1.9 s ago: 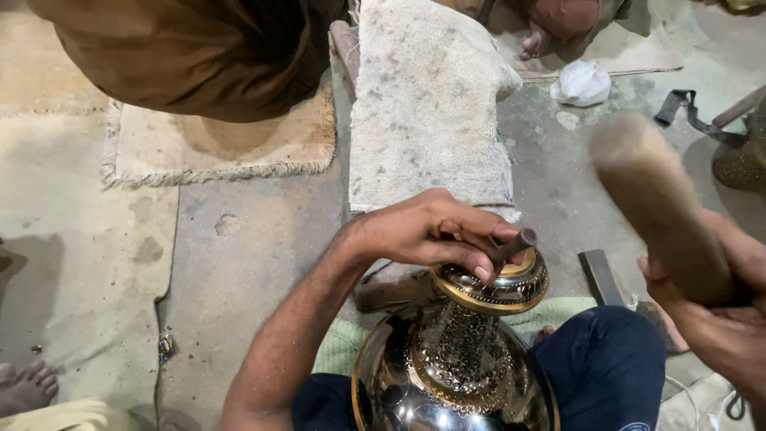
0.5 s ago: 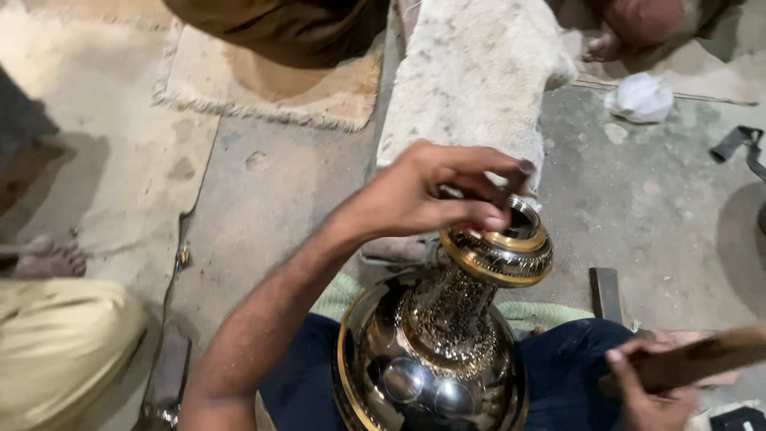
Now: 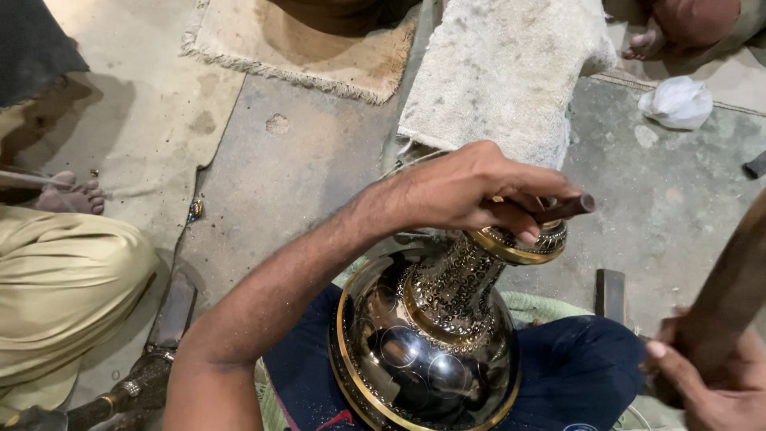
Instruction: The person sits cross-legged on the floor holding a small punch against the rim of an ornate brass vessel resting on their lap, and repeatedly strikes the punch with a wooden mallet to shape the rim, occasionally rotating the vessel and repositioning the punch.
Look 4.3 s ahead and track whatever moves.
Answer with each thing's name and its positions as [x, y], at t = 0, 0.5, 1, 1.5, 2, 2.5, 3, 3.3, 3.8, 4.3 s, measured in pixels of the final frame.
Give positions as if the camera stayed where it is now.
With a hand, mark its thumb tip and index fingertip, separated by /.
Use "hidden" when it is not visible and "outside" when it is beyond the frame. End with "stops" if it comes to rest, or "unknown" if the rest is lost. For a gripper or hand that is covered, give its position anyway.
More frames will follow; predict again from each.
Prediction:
ornate brass vessel: [440, 317] [442, 317] [448, 314] stops
small metal punch: [560, 211] [563, 224] [558, 223] [553, 230] [560, 230] [569, 218] [579, 226] [570, 213] [563, 218] [561, 224]
wooden mallet stick: [722, 299] [703, 238] [657, 227] [630, 245] [643, 249] [691, 231] [653, 238] [666, 231] [760, 268] [721, 237]
left hand: [538, 228]/[581, 197] [537, 233]/[583, 208] [532, 242]/[574, 209] [530, 242]/[573, 221] [530, 244]/[564, 228] [543, 235]/[586, 212] [550, 246]/[609, 218] [541, 239]/[583, 210] [542, 230]/[581, 207] [534, 236]/[570, 219]
right hand: [651, 346]/[667, 322] [686, 323]/[702, 301] [667, 323]/[659, 299] [674, 311]/[696, 270] [662, 301]/[672, 304] [688, 290]/[714, 262] [672, 298]/[690, 292] [677, 299]/[712, 261] [689, 296]/[713, 245] [688, 296]/[701, 279]

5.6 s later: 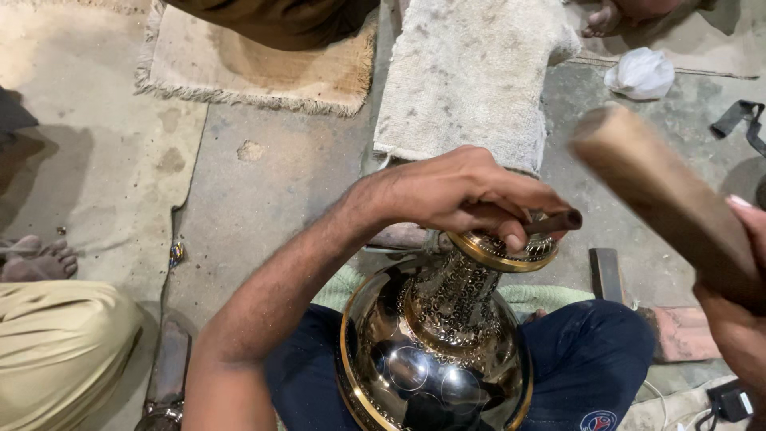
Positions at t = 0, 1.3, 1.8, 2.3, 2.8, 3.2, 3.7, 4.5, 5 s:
ornate brass vessel: [448, 323] [440, 325] [445, 323] [447, 318] [447, 319] [448, 318] [459, 325] [470, 335] [474, 338]
small metal punch: [552, 224] [532, 209] [524, 216] [520, 218] [538, 211] [536, 207] [535, 199] [516, 218] [520, 228]
wooden mallet stick: [670, 204] [621, 183] [591, 205] [659, 190] [628, 197] [747, 161] [694, 299] [577, 221] [653, 219]
left hand: [523, 237]/[567, 215] [511, 229]/[543, 196] [502, 232]/[531, 209] [492, 226]/[512, 214] [510, 226]/[545, 204] [507, 222]/[553, 189] [521, 232]/[549, 184] [486, 225]/[533, 204] [485, 225]/[539, 209]
right hand: [697, 270]/[723, 229] [672, 261]/[689, 193] [668, 266]/[677, 189] [676, 272]/[670, 200] [683, 264]/[703, 187] [676, 260]/[693, 196] [628, 323]/[650, 319] [633, 288]/[639, 251] [640, 285]/[641, 252]

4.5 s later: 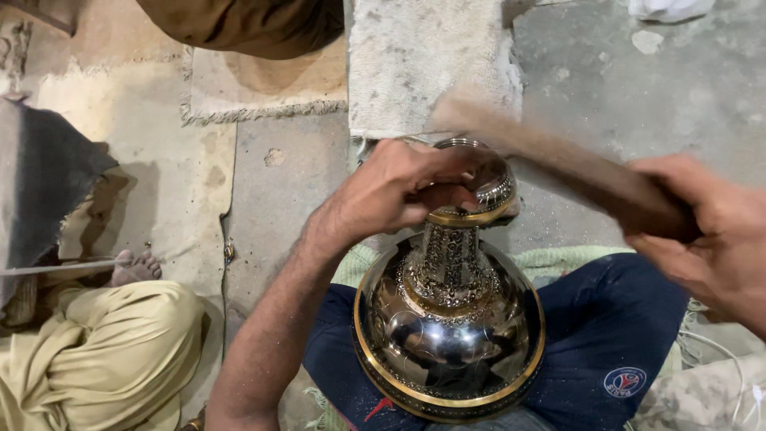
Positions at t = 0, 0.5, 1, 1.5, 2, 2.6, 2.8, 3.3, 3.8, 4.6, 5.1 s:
small metal punch: [483, 176] [484, 185] [478, 188] [487, 184] [497, 180] [495, 189] [494, 186] [493, 186] [494, 192] [494, 178] [494, 176]
wooden mallet stick: [569, 170] [641, 153] [563, 176] [567, 190] [712, 133] [614, 131] [616, 139] [676, 143] [581, 180] [589, 186] [640, 162]
left hand: [460, 188]/[492, 159] [455, 187]/[493, 163] [448, 198]/[492, 167] [462, 193]/[475, 189] [479, 203]/[513, 166] [478, 212]/[509, 173] [473, 208]/[508, 164] [476, 206]/[504, 171] [471, 206]/[506, 176] [474, 201]/[502, 169] [480, 201]/[507, 163]
right hand: [638, 232]/[641, 191] [636, 227]/[633, 191] [622, 223]/[625, 189] [650, 231]/[646, 188] [606, 213]/[619, 201] [603, 233]/[630, 190] [607, 231]/[633, 197] [592, 238]/[608, 225] [589, 243]/[611, 230] [618, 228]/[627, 210] [594, 220]/[606, 206]

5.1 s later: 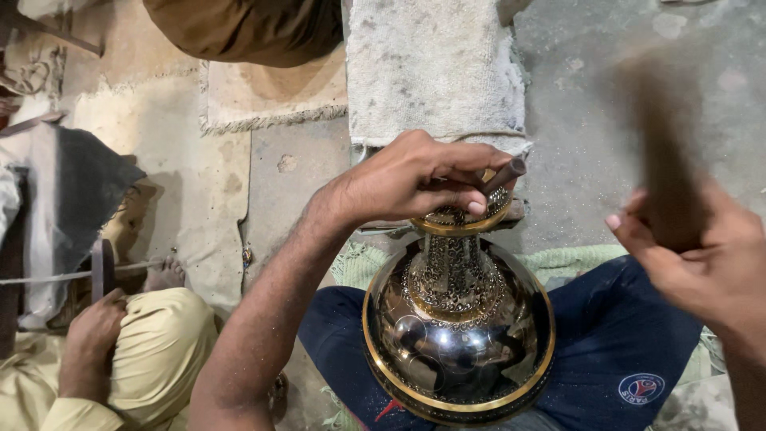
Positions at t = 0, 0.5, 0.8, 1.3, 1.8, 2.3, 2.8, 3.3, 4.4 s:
small metal punch: [500, 177] [495, 159] [510, 172] [505, 173] [506, 177] [506, 181] [501, 167] [506, 169] [517, 177]
wooden mallet stick: [664, 156] [718, 246] [658, 209] [682, 158] [577, 164] [626, 151] [614, 152] [600, 147] [669, 139]
left hand: [486, 203]/[513, 163] [489, 192]/[507, 144] [500, 198]/[524, 146] [495, 207]/[511, 151] [494, 204]/[510, 160] [490, 204]/[508, 174] [489, 189]/[513, 152] [492, 197]/[509, 156] [509, 203]/[524, 161]
right hand: [613, 220]/[626, 204] [647, 263]/[664, 262] [634, 273]/[636, 244] [644, 208]/[635, 206] [631, 210]/[641, 159] [621, 229]/[614, 158] [641, 220]/[652, 152] [625, 216]/[638, 142] [644, 205]/[640, 183]

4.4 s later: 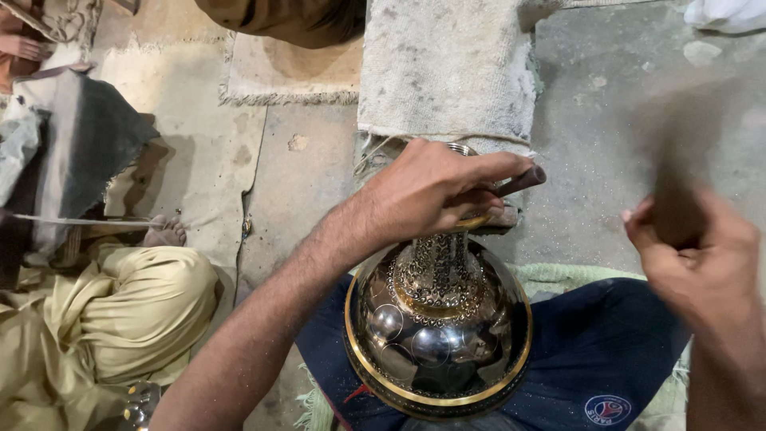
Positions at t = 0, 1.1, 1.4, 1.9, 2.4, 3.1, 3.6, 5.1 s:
small metal punch: [518, 183] [515, 169] [511, 169] [511, 173] [523, 186] [522, 186] [523, 189] [529, 181]
wooden mallet stick: [676, 168] [671, 135] [614, 162] [607, 177] [632, 159] [613, 190] [608, 199] [605, 168]
left hand: [506, 208]/[527, 169] [498, 195]/[519, 153] [499, 198]/[516, 157] [492, 195]/[517, 162] [511, 207]/[533, 172] [510, 214]/[534, 171] [512, 216]/[523, 184] [521, 206]/[533, 172]
right hand: [641, 229]/[641, 208] [633, 206]/[647, 198] [620, 220]/[629, 208] [642, 223]/[650, 204] [629, 219]/[644, 202] [617, 224]/[626, 214] [626, 235]/[636, 223] [612, 222]/[626, 211]

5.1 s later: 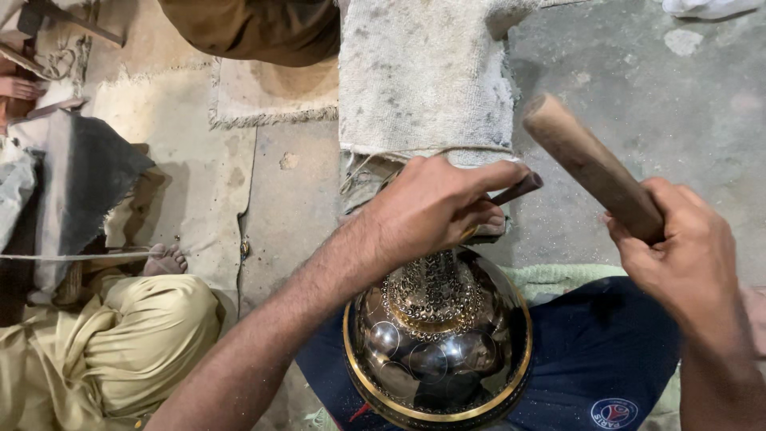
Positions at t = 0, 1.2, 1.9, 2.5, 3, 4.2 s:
ornate brass vessel: [437, 308] [434, 307] [432, 305] [433, 307] [427, 306] [461, 286]
small metal punch: [515, 190] [515, 191] [512, 172] [509, 176] [340, 175] [345, 362]
wooden mallet stick: [595, 168] [608, 192] [634, 167] [595, 184] [764, 218] hidden
left hand: [508, 216]/[518, 180] [507, 220]/[517, 182] [508, 201]/[517, 166] [503, 205]/[512, 164] [353, 201]/[365, 176] [353, 350]/[346, 354]
right hand: [606, 222]/[620, 209] [612, 229]/[620, 223] [630, 229]/[635, 220] [605, 230]/[612, 216] [703, 269]/outside [459, 153]/[461, 140]

